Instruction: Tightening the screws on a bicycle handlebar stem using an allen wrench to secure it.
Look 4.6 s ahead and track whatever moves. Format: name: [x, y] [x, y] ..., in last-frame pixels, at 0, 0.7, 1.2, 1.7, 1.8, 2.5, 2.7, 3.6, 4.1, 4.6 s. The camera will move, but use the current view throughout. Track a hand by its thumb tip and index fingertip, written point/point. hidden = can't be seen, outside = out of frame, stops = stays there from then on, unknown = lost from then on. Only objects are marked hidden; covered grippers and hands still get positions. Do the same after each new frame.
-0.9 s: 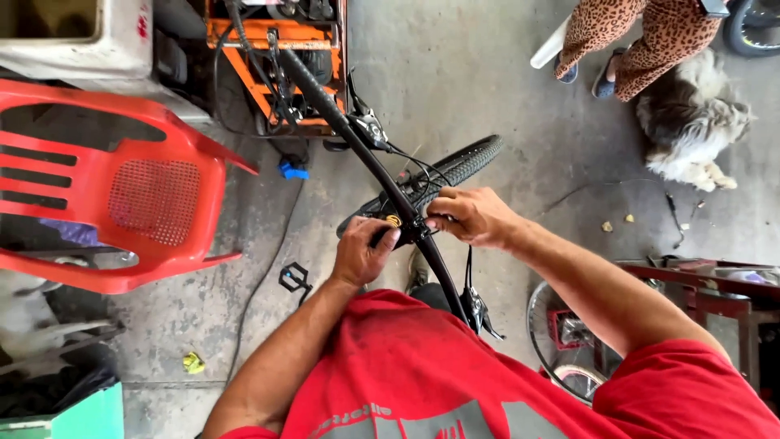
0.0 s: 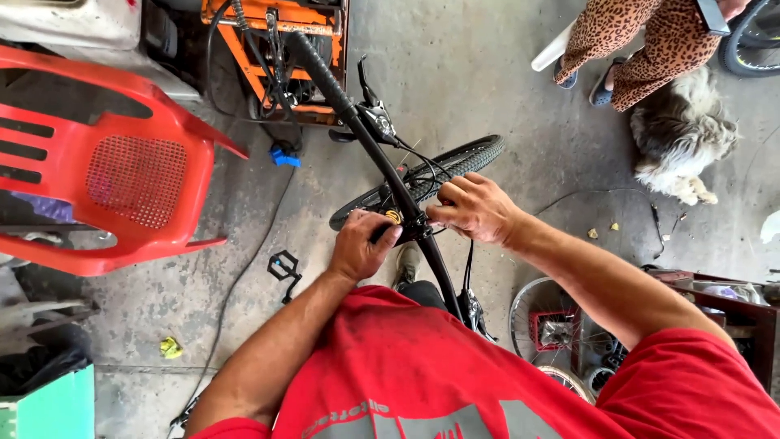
black and yellow bicycle: [392, 219] [400, 216] [392, 220] [363, 252] [356, 260] [337, 275] [338, 272] [378, 216] [404, 231] hidden
allen wrench with black handle: [440, 224] [453, 201] [461, 227] [456, 232] [445, 238] [441, 237] [441, 236] [447, 170] [539, 397] [710, 391]
left hand: [400, 230]/[396, 227] [405, 225]/[400, 223] [419, 229]/[414, 231] [422, 244]/[417, 243] [417, 249]/[413, 247] [408, 250]/[405, 247] [409, 251]/[405, 248] [381, 239]/[382, 232] [396, 242]/[388, 222] unknown
right hand: [431, 225]/[429, 214] [433, 193]/[452, 203] [441, 203]/[472, 229] [443, 220]/[477, 247] [427, 228]/[474, 251] [431, 251]/[455, 230] [433, 252]/[454, 233] [426, 189]/[451, 189] [542, 375]/[540, 379] [718, 387]/[724, 392]

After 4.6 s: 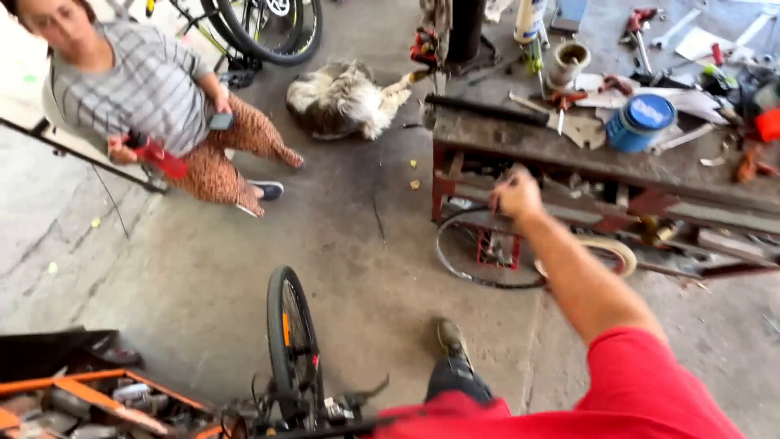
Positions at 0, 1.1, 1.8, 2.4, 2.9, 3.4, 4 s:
right hand: [496, 191]/[506, 181] outside/[325, 420] outside outside outside outside outside/[329, 421]

